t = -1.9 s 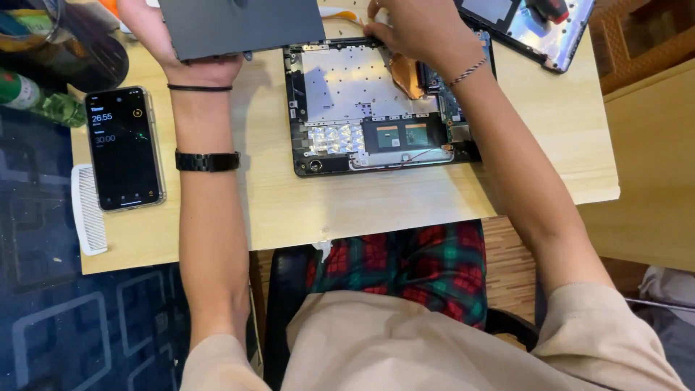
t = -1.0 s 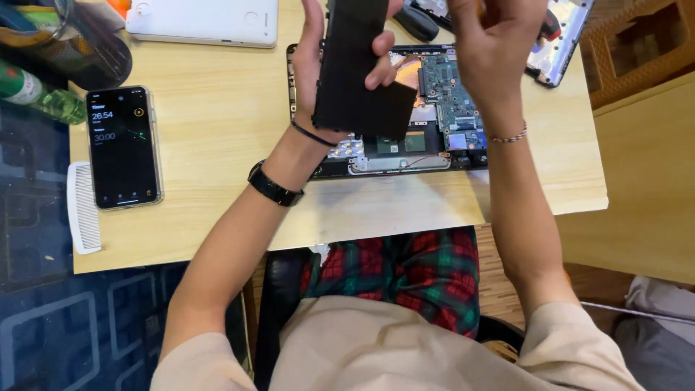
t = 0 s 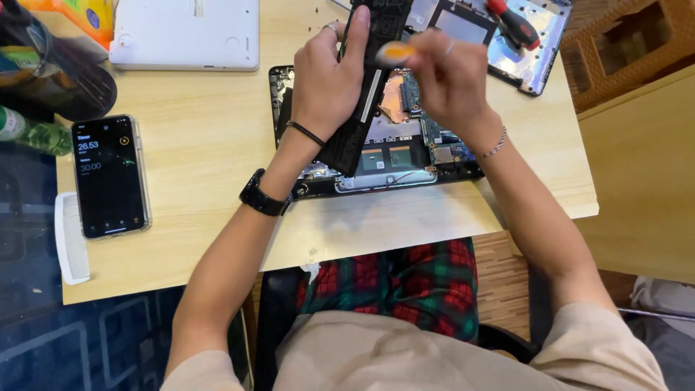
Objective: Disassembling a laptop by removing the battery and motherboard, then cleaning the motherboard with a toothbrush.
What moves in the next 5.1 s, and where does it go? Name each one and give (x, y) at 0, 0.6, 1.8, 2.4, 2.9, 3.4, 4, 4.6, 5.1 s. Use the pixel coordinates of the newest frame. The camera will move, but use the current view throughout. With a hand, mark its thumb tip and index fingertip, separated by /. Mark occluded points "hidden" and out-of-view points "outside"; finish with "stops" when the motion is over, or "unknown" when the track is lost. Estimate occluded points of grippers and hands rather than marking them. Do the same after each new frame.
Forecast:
black L-shaped laptop battery: (365, 81) (363, 84) (361, 94) (360, 94) (359, 95) (358, 95) (345, 83) (348, 84) (340, 82)
orange and white toothbrush: (410, 52) (397, 122) (409, 94) (423, 80) (424, 66) (419, 67) (385, 113) (359, 164) (379, 123)
left hand: (365, 10)/(345, 54) (360, 24)/(331, 77) (364, 41)/(334, 86) (362, 36)/(331, 80) (361, 37)/(331, 81) (359, 35)/(330, 80) (337, 20)/(318, 69) (338, 21)/(315, 70) (322, 20)/(305, 66)
right hand: (422, 41)/(418, 51) (407, 99)/(401, 94) (405, 115)/(398, 110) (409, 95)/(402, 95) (405, 95)/(398, 98) (404, 99)/(396, 98) (382, 115)/(373, 112) (368, 143)/(365, 136) (375, 132)/(371, 125)

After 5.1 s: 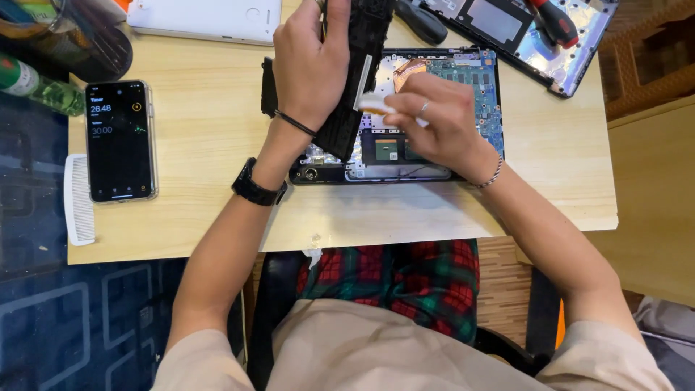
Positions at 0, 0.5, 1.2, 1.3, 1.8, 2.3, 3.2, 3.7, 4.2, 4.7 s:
black L-shaped laptop battery: (356, 65) (413, 47) (403, 17) (383, 15) (370, 50) (371, 45) (392, 4) (404, 10) (392, 12) (400, 11)
orange and white toothbrush: (393, 112) (484, 74) (524, 45) (510, 35) (482, 54) (482, 2) (483, 1) outside outside (441, 20)
left hand: outside/(321, 45) (405, 37)/(375, 5) (405, 45)/outside (393, 38)/(397, 9) (337, 23)/outside (355, 34)/(376, 2) (370, 28)/outside (376, 36)/(380, 3) (371, 35)/outside (382, 35)/outside
right hand: (388, 121)/(384, 113) (422, 70)/(453, 83) (483, 20)/(486, 42) (473, 26)/(477, 14) (464, 71)/(462, 41) (463, 39)/(467, 38) (497, 12)/(497, 21) (483, 22)/(484, 27) (463, 31)/(466, 31) (454, 31)/(455, 33)

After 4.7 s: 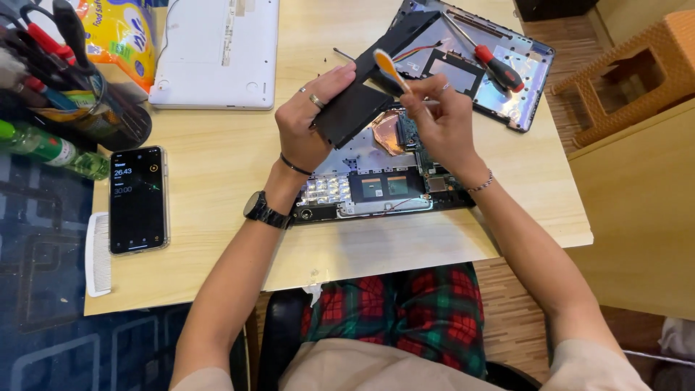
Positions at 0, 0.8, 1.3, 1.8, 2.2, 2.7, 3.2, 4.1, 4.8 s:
black L-shaped laptop battery: (365, 80) (354, 64) (355, 73) (354, 76) (361, 100) (356, 142) (372, 156) (360, 161) (355, 160)
orange and white toothbrush: (402, 83) (467, 38) (426, 52) (477, 47) (465, 73) (434, 94) (423, 94) (394, 126) (408, 97)
left hand: (353, 98)/(349, 72) (340, 88)/(344, 73) (344, 89)/(343, 78) (347, 86)/(329, 111) (347, 93)/(332, 102) (346, 127)/(331, 137) (388, 133)/(380, 114) (366, 107)/(366, 121) (368, 114)/(362, 128)
right hand: (413, 90)/(414, 91) (456, 54)/(460, 64) (427, 73)/(432, 78) (485, 54)/(481, 49) (445, 66)/(442, 67) (409, 107)/(400, 102) (381, 114)/(392, 122) (398, 122)/(399, 122) (408, 107)/(410, 112)

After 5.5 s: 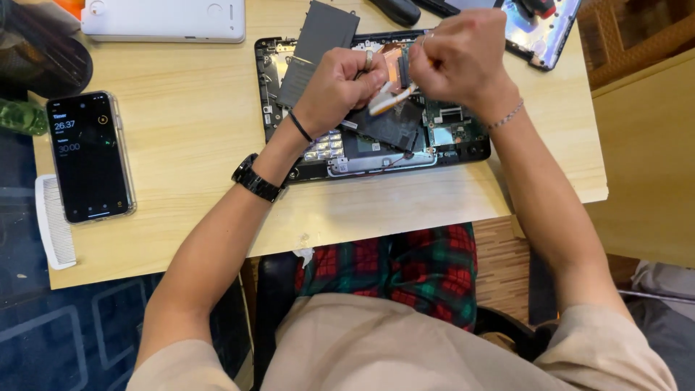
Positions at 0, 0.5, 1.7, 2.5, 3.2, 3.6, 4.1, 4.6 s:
orange and white toothbrush: (404, 95) (401, 94) (413, 81) (407, 89) (419, 69) (422, 81) (411, 75) (431, 59)
left hand: (386, 71)/(377, 90) (385, 76)/(374, 93) (382, 80)/(368, 98) (383, 83)/(361, 100) (383, 86)/(363, 102) (385, 82)/(365, 100) stops
right hand: (421, 35)/(456, 69) (422, 35)/(456, 68) (424, 33)/(457, 63) (422, 34)/(455, 62) (429, 30)/(458, 59) (429, 27)/(461, 57) (421, 30)/(454, 55) (436, 15)/(465, 49)

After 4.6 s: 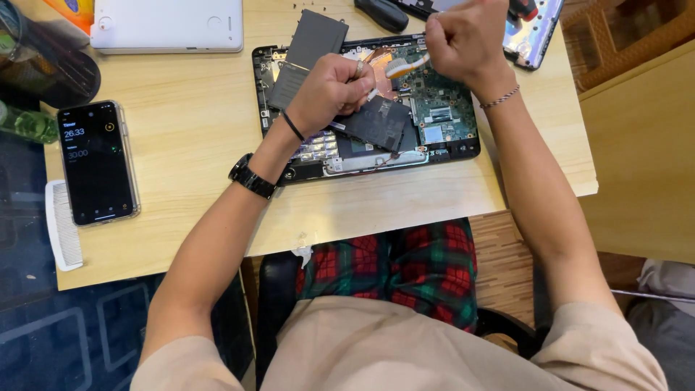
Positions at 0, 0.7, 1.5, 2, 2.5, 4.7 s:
orange and white toothbrush: (419, 62) (401, 66) (393, 76) (430, 26) (425, 90) (417, 58)
left hand: (372, 82)/(356, 100) (372, 76)/(347, 94) (368, 63)/(350, 90) (363, 62)/(360, 92) (389, 90)/(392, 89) (373, 76)/(370, 80)
right hand: (422, 20)/(451, 52) (415, 27)/(442, 54) (414, 27)/(440, 60) outside/(473, 35) (436, 26)/(462, 64) (403, 50)/(430, 73)

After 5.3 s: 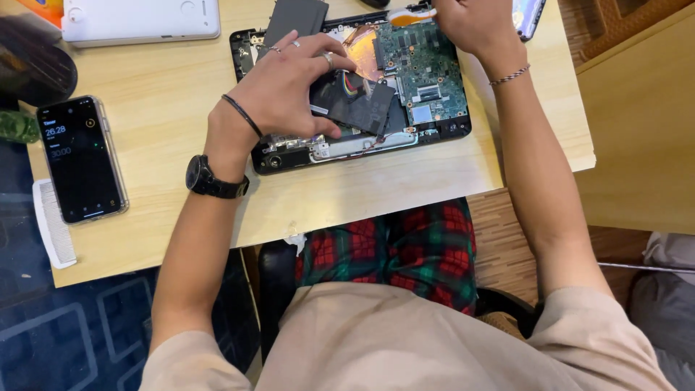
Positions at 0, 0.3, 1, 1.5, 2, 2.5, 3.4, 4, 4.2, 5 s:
black L-shaped laptop battery: (332, 93) (335, 96) (336, 73) (295, 22) (293, 22) (293, 14) (295, 30) (286, 29) (286, 28) (309, 49)
orange and white toothbrush: (417, 26) (423, 20) (435, 4) (424, 12) outside outside outside outside outside (346, 102)
left hand: (343, 131)/(354, 64) (345, 132)/(356, 75) (338, 97)/(355, 38) (333, 42)/outside (320, 18)/outside outside (348, 18)/outside (343, 13)/outside (343, 14)/outside outside

